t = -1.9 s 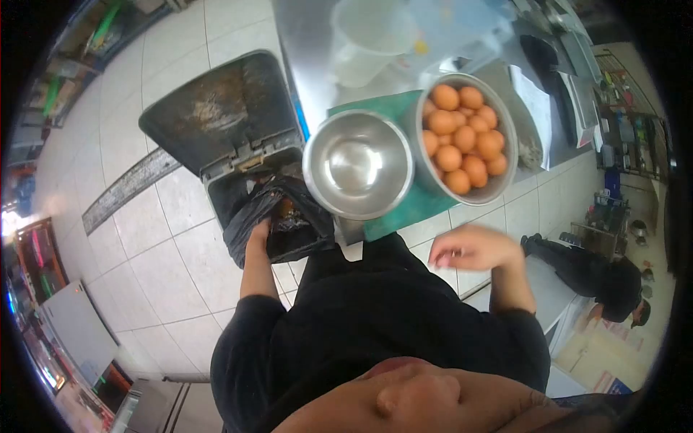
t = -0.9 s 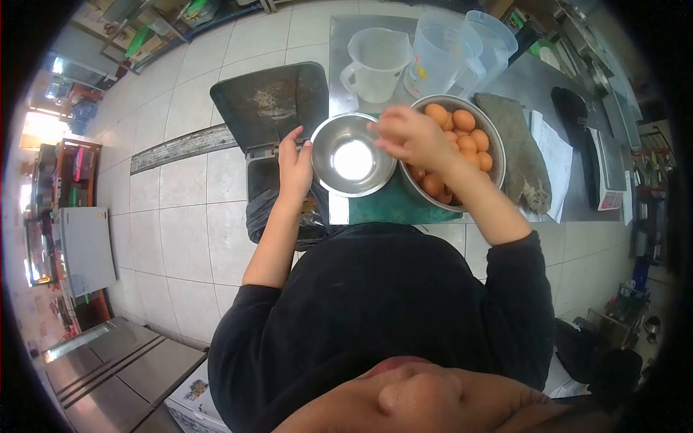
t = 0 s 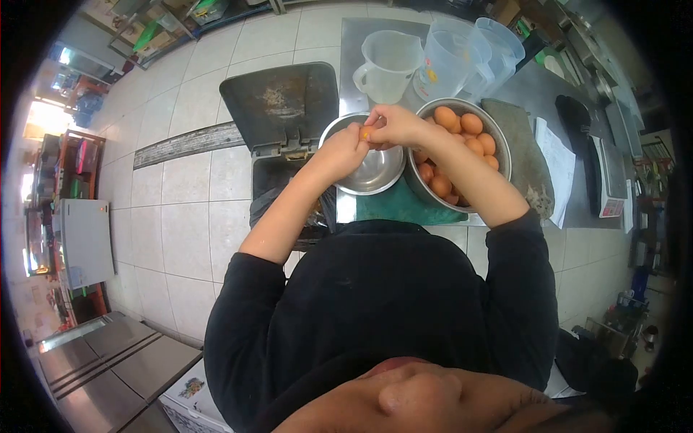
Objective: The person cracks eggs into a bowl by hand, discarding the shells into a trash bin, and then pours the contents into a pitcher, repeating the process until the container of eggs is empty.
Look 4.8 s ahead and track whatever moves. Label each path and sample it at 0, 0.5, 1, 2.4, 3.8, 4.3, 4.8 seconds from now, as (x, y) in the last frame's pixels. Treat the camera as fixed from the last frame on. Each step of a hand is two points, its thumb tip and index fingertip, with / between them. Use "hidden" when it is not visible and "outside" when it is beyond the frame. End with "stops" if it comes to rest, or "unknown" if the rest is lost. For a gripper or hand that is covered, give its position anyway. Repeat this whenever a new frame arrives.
brown egg: (368, 133) (359, 142) (285, 193) hidden hidden hidden hidden
brown egg: hidden hidden hidden hidden (428, 124) (392, 132) (370, 135)
left hand: (363, 137)/(361, 130) (350, 152)/(348, 137) (298, 200)/(277, 177) (368, 141)/(362, 133) (309, 168)/(292, 144) (380, 146)/(375, 115) (369, 139)/(360, 136)
right hand: (365, 134)/(366, 124) (376, 146)/(365, 136) (435, 154)/(422, 139) (370, 138)/(371, 127) (416, 129)/(420, 114) (378, 113)/(378, 122) (370, 138)/(366, 128)

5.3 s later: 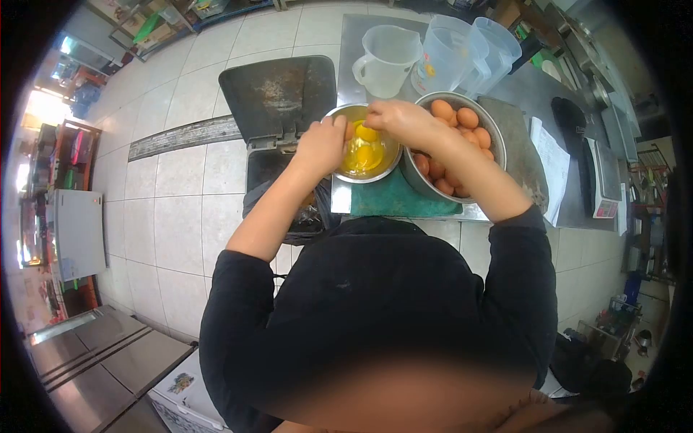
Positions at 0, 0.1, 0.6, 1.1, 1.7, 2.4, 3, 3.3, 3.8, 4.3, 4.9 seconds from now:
brown egg: hidden hidden (439, 108) (401, 105) (368, 122) (356, 116) hidden hidden hidden hidden hidden
brown egg: hidden hidden hidden hidden hidden hidden (437, 110) (444, 98) (388, 113) (366, 126) (350, 118)
left hand: (345, 141)/(342, 121) (348, 131)/(340, 108) (289, 185)/(261, 163) (324, 137)/(312, 112) (368, 130)/(361, 113) (354, 126)/(347, 109) (292, 192)/(266, 169) (303, 160)/(286, 139) (366, 134)/(364, 107) (364, 131)/(355, 123) (354, 129)/(344, 113)
right hand: (381, 132)/(366, 119) (370, 128)/(355, 110) (438, 130)/(436, 115) (397, 95)/(396, 84) (369, 121)/(368, 108) (370, 128)/(359, 98) (433, 117)/(444, 103) (451, 76)/(434, 80) (376, 115)/(378, 105) (364, 129)/(364, 119) (354, 128)/(339, 100)

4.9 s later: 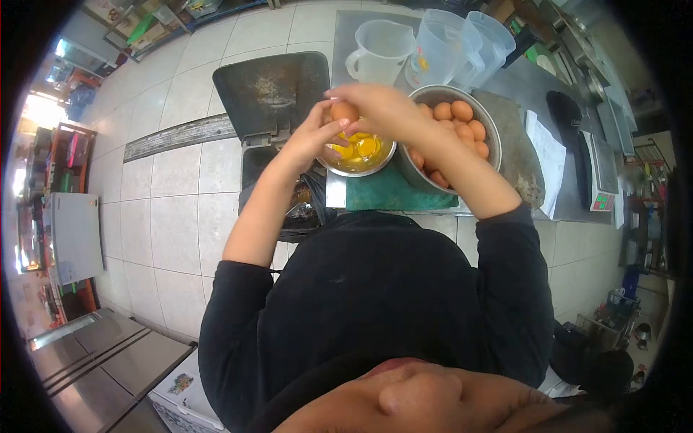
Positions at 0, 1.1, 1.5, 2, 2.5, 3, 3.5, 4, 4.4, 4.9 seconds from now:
brown egg: hidden (464, 130) (392, 110) (364, 116) (360, 121) (361, 126) (363, 121) (320, 129) hidden hidden
left hand: (348, 122)/(338, 107) (272, 178)/(259, 161) (322, 134)/(316, 107) (363, 122)/(356, 107) (358, 127)/(356, 130) (358, 126)/(361, 136) (352, 132)/(347, 118) (338, 132)/(325, 105) (280, 167)/(254, 143) (308, 134)/(296, 107)
right hand: (348, 122)/(333, 93) (463, 140)/(457, 117) (385, 108)/(382, 86) (361, 107)/(364, 108) (360, 124)/(358, 115) (364, 136)/(356, 120) (375, 129)/(354, 116) (368, 111)/(351, 75) (447, 168)/(446, 151) (388, 108)/(385, 85)

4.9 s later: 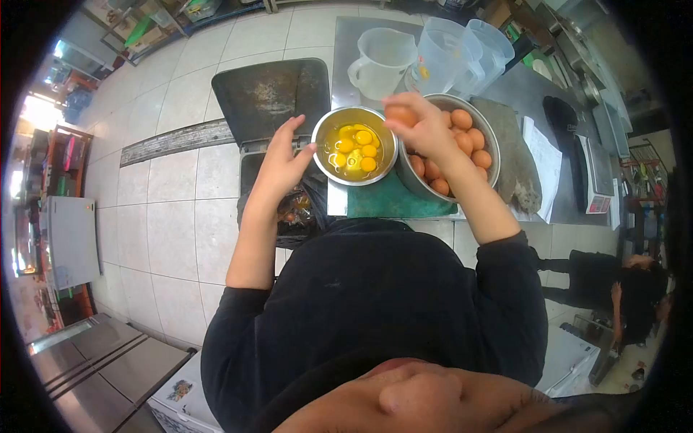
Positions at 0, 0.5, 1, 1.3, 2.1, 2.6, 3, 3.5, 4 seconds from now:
brown egg: (401, 115) (370, 124) (365, 128) (362, 128) (354, 114) hidden hidden hidden hidden
brown egg: hidden hidden hidden hidden hidden (446, 150) (448, 117) (390, 114) (367, 127)
left hand: (311, 143)/(299, 116) (371, 131)/(365, 110) (362, 134)/(354, 128) (362, 134)/(352, 129) (357, 129)/(342, 108) (281, 186)/(252, 167) (295, 160)/(279, 140) (356, 139)/(355, 110) (365, 134)/(355, 125)
right hand: (392, 118)/(389, 95) (362, 107)/(359, 117) (362, 134)/(362, 123) (364, 135)/(358, 122) (378, 123)/(359, 99) (447, 145)/(441, 135) (455, 100)/(434, 107) (378, 119)/(371, 106) (363, 131)/(362, 119)

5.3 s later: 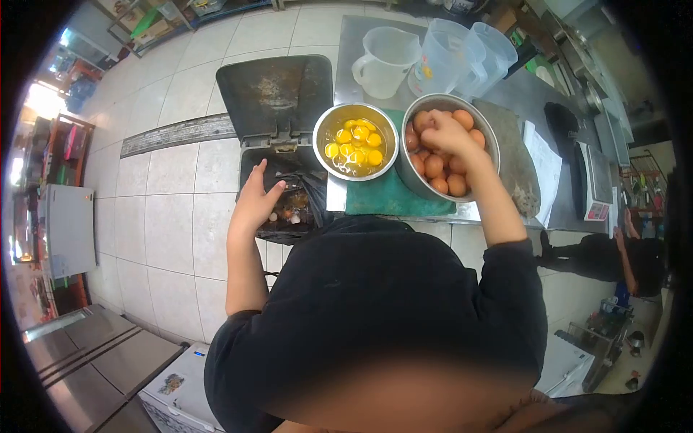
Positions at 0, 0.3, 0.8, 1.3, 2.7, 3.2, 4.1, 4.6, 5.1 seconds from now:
brown egg: (423, 121) (420, 101) (379, 118) (365, 125) hidden hidden hidden hidden hidden
brown egg: hidden hidden hidden hidden (423, 105) (401, 123) (361, 124) (350, 126) (271, 162)
left hand: (280, 180)/(261, 158) (307, 151)/(295, 126) (377, 125)/(371, 102) (361, 139)/(357, 115) (305, 163)/(286, 137) (328, 158)/(319, 131) (359, 128)/(352, 124) (347, 138)/(341, 119) (280, 161)/(280, 152)
right hand: (423, 124)/(421, 125) (410, 97)/(409, 87) (372, 101)/(369, 109) (383, 134)/(366, 114) (417, 99)/(410, 82) (392, 125)/(383, 109) (359, 123)/(361, 116) (375, 127)/(363, 113) (352, 147)/(347, 118)

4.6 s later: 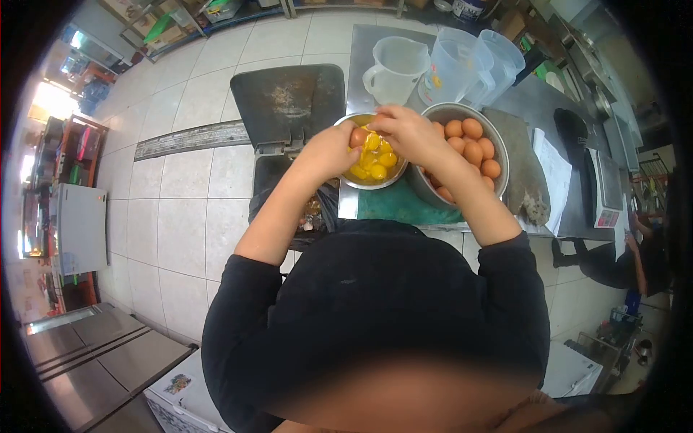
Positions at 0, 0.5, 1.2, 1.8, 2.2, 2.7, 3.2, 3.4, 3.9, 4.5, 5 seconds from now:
small steel mixing bowl: (369, 154) (369, 154) (369, 152) (421, 79) (467, 37) (464, 29) (464, 28) (466, 28) (461, 28) (451, 16) (407, 32)
brown egg: (361, 135) (284, 170) hidden hidden hidden hidden hidden hidden hidden hidden hidden
left hand: (357, 147)/(351, 128) (292, 169)/(293, 159) (253, 241)/(253, 241) (268, 245)/(269, 246) (278, 249)/(277, 249) (276, 255)/(276, 256) (280, 256)/(278, 256) stops
right hand: (384, 136)/(373, 123) (362, 157)/(357, 127) (388, 174)/(384, 169) (469, 95)/(458, 109) (503, 51)/(496, 61) (497, 35)/(496, 45) (499, 30)/(496, 43) (498, 31)/(496, 43) (491, 26)/(492, 41) (478, 9)/(483, 23) (432, 21)/outside

